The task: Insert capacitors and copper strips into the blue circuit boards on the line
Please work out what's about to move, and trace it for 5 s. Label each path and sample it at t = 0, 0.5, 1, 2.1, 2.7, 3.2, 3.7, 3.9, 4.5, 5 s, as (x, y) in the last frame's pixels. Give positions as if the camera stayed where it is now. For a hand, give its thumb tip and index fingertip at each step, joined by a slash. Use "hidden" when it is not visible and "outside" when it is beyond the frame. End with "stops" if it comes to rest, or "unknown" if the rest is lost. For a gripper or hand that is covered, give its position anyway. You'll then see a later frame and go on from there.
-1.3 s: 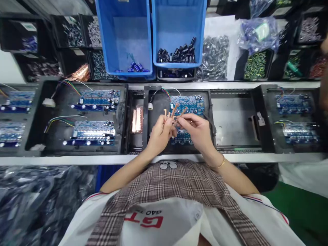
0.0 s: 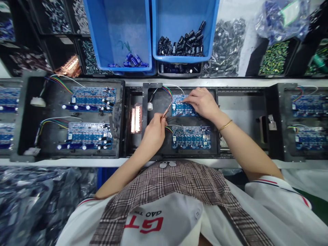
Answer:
bunch of copper strips: (166, 112) (169, 109) (167, 120) (159, 123) (42, 51) hidden hidden hidden hidden hidden
small dark capacitor: hidden hidden hidden hidden hidden hidden (153, 73) (169, 81) (206, 97) (202, 96)
left hand: (164, 120)/(165, 120) (168, 117)/(167, 117) (168, 128)/(168, 129) (155, 132)/(158, 132) (58, 57)/(46, 60) (109, 48)/(109, 52) (150, 70)/(154, 68) (182, 119)/(183, 119) (187, 110)/(187, 113) (183, 108)/(182, 107)
right hand: (187, 102)/(182, 103) (183, 114)/(177, 115) (194, 109)/(187, 110) (189, 138)/(179, 137) (180, 160)/(180, 159) (195, 151)/(185, 148) (187, 146)/(178, 143) (188, 146)/(178, 143) (206, 100)/(203, 98) (203, 96)/(201, 97)

